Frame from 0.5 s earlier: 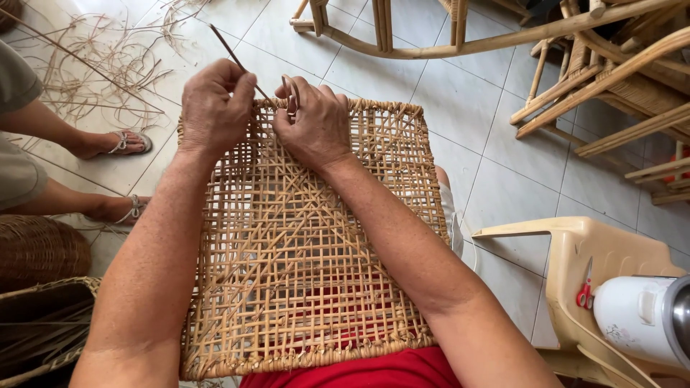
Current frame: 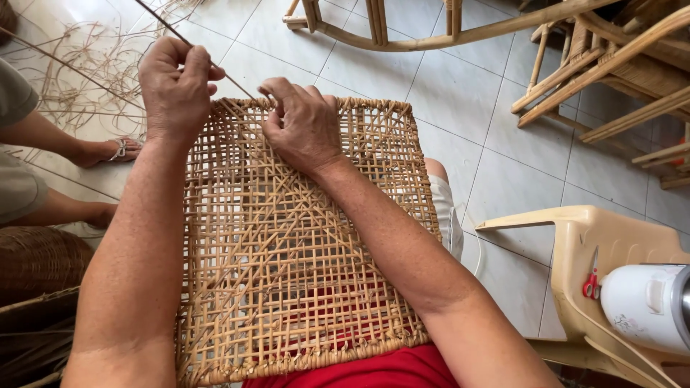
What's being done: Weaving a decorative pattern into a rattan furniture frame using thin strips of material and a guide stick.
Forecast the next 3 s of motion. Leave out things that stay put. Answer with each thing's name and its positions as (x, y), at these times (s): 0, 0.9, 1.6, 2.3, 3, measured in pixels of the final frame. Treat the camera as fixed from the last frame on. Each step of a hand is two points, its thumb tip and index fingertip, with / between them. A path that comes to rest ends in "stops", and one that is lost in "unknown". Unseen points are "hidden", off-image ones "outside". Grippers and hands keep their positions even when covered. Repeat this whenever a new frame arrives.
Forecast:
thin rattan strip: (205, 59) (180, 52) (196, 53) (177, 51) (170, 63)
left hand: (200, 47)/(200, 63) (187, 49)/(189, 63) (212, 60)/(212, 69) (128, 10)/(133, 21) (233, 81)/(220, 97)
right hand: (275, 112)/(266, 93) (272, 115)/(274, 119) (282, 117)/(275, 120) (283, 112)/(278, 115) (275, 122)/(279, 125)

